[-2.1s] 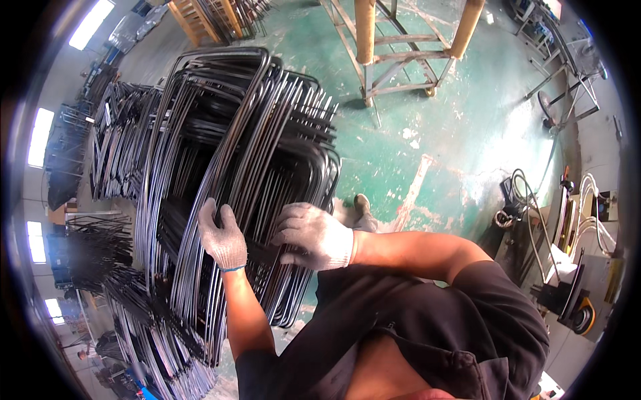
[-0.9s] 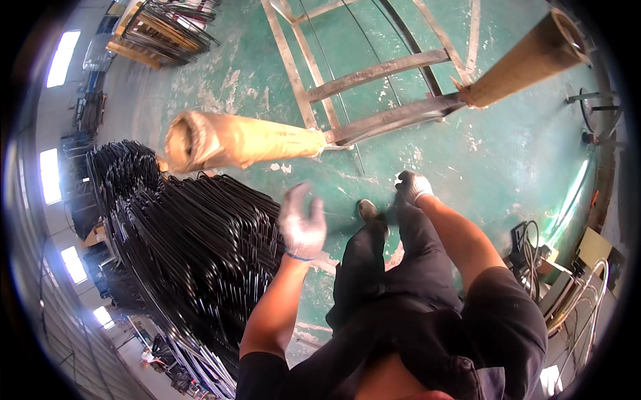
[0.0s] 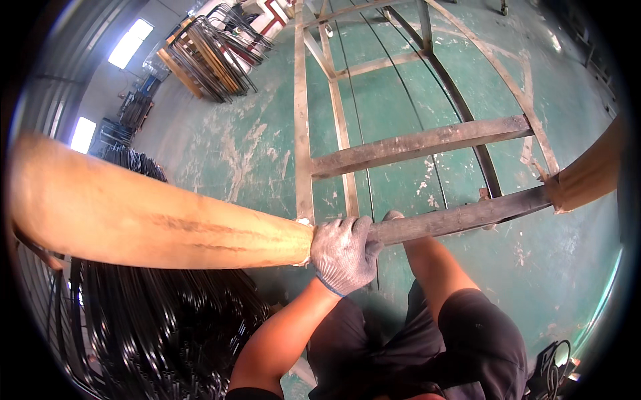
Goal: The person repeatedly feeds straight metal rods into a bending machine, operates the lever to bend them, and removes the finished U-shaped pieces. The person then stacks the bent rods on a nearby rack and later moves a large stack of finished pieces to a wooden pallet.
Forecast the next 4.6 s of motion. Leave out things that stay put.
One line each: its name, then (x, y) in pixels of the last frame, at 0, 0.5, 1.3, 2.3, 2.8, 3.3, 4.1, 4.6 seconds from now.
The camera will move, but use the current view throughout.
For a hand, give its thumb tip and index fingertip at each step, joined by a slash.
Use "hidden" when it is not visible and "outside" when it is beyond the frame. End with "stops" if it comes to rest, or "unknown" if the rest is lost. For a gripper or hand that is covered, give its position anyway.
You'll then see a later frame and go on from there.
metal cart with cardboard-covered posts: (396, 100) (396, 100) (396, 100) (396, 100) outside outside outside outside
thin straight metal rod: (358, 115) (358, 115) (398, 100) outside outside outside hidden hidden
left hand: (375, 245)/(371, 222) (371, 252)/(368, 221) (376, 239)/(370, 221) (278, 317)/(254, 298) (98, 75)/(104, 72) outside outside (321, 13)/(323, 18)
right hand: (388, 222)/(394, 219) (374, 230)/(378, 229) (413, 149)/(415, 145) unknown

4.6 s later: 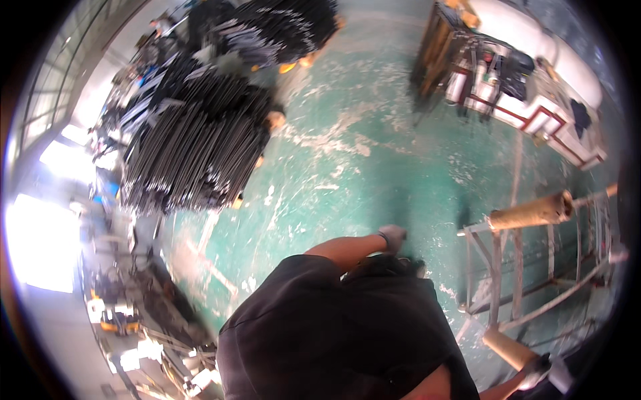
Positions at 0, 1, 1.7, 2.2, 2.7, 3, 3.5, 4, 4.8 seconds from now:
bundle of black U-shaped rods: hidden (154, 136) (154, 136) (154, 136) (154, 136) (154, 136) (154, 136) (168, 121) (170, 130)
left hand: (397, 243)/(401, 240) (257, 208)/(258, 210) (168, 156)/(165, 156) (177, 145)/(178, 149) (186, 144)/(184, 149) (188, 142)/(187, 146) (182, 138)/(182, 140) (169, 106)/(170, 105) (173, 128)/(174, 136)
right hand: (541, 346)/(547, 350) (418, 176)/(422, 168) (260, 102)/(262, 97) (193, 84)/(187, 79) (198, 95)/(195, 96) (206, 89)/(202, 91) (194, 84)/(194, 89) (188, 93)/(193, 94) (187, 100)/(191, 92)

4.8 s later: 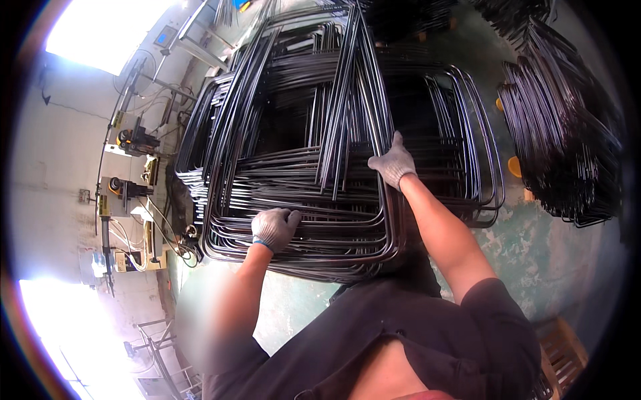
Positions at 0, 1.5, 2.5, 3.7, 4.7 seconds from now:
bundle of black U-shaped rods: (306, 155) (299, 173) (301, 139) (308, 138) (299, 146)
small bundle of black U-shaped rods: (295, 95) (295, 95) (295, 95) (285, 95) (273, 97)
left hand: (298, 214)/(291, 218) (296, 224)/(288, 222) (242, 145)/(223, 130) (237, 159)/(223, 145) (234, 161)/(224, 145)
right hand: (376, 161)/(402, 132) (383, 164)/(404, 134) (339, 124)/(377, 97) (347, 142)/(362, 129) (340, 134)/(350, 124)

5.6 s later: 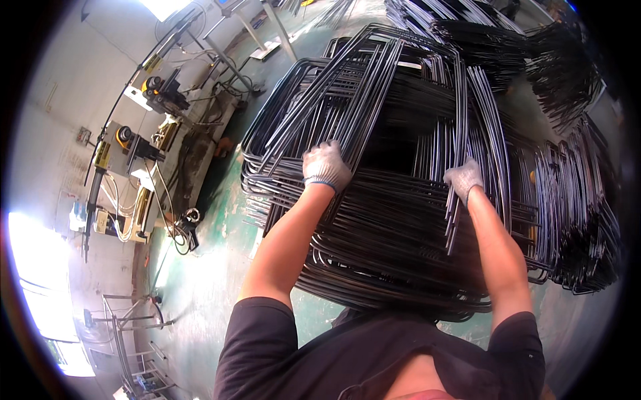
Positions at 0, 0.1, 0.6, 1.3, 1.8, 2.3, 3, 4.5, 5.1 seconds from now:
bundle of black U-shaped rods: (411, 175) (410, 174) (411, 175) (412, 173) (413, 173) (413, 171) (418, 178) (429, 187) (429, 187)
small bundle of black U-shaped rods: (386, 110) (388, 108) (395, 100) (398, 101) (401, 111) (410, 99) (407, 134) (402, 130) (389, 157)
left hand: (345, 163)/(333, 150) (345, 163)/(333, 150) (343, 166)/(329, 151) (344, 164)/(331, 150) (340, 163)/(329, 148) (342, 161)/(330, 146) (346, 165)/(336, 149) (317, 111)/(314, 106) (292, 191)/(284, 171)
right hand: (450, 177)/(458, 169) (446, 179)/(452, 174) (440, 153)/(443, 161) (447, 144)/(451, 153) (454, 175)/(455, 183) (471, 136)/(473, 148) (461, 214)/(469, 212) (450, 226)/(460, 219) (453, 253)/(462, 243)

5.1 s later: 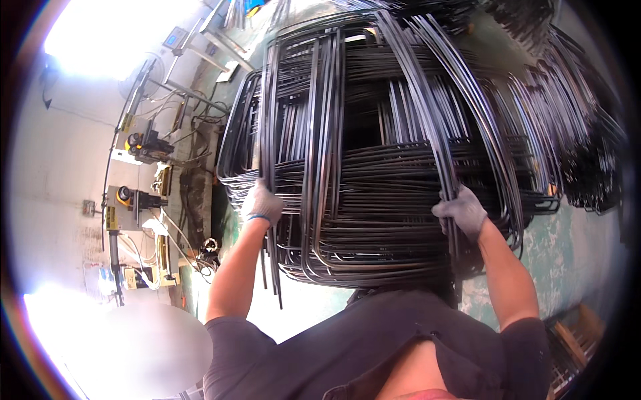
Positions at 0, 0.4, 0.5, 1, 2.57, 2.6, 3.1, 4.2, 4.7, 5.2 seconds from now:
bundle of black U-shaped rods: (406, 150) (406, 150) (406, 150) (406, 150) (407, 153) (408, 154) (393, 160) (407, 148) (414, 147) (402, 151)
small bundle of black U-shaped rods: (351, 135) (349, 140) (351, 143) (346, 144) (337, 148) stops
left hand: (270, 198)/(260, 182) (279, 181)/(263, 159) (272, 192)/(263, 163) (271, 171)/(256, 148) (256, 190)/(261, 175) (258, 190)/(264, 175) (279, 203)/(289, 198) (260, 192)/(264, 179) (221, 169)/(219, 166) (242, 222)/(244, 224)
right hand: (436, 210)/(444, 196) (434, 207)/(437, 197) (433, 208)/(437, 197) (438, 207)/(444, 191) (319, 209)/(350, 178) (319, 209)/(349, 179) (320, 220)/(340, 196) (309, 214)/(342, 190) (305, 219)/(328, 197) (277, 247)/(290, 231)

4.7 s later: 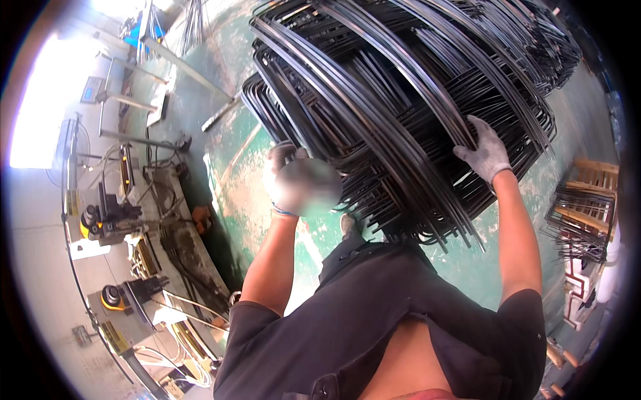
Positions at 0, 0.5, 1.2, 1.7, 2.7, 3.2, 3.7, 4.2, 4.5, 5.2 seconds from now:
bundle of black U-shaped rods: (456, 75) (460, 76) (442, 64) (442, 64) (442, 64) (442, 64) (442, 64) (442, 64) (442, 64) hidden
left hand: (299, 153)/(293, 151) (306, 236)/(306, 238) (313, 313)/(313, 312) (291, 318)/(290, 316) (383, 336)/(374, 330) (432, 293)/(428, 288) (477, 254)/(471, 251) (539, 228)/(532, 226) (552, 196)/(545, 194) (553, 159)/(546, 156)
right hand: (461, 149)/(473, 116) (471, 183)/(487, 151) (440, 264)/(456, 241) (395, 341)/(407, 334) (429, 347)/(433, 343) (469, 332)/(469, 331) (486, 319)/(484, 323) (557, 255)/(554, 257) (561, 250)/(558, 253) (586, 196)/(583, 201)

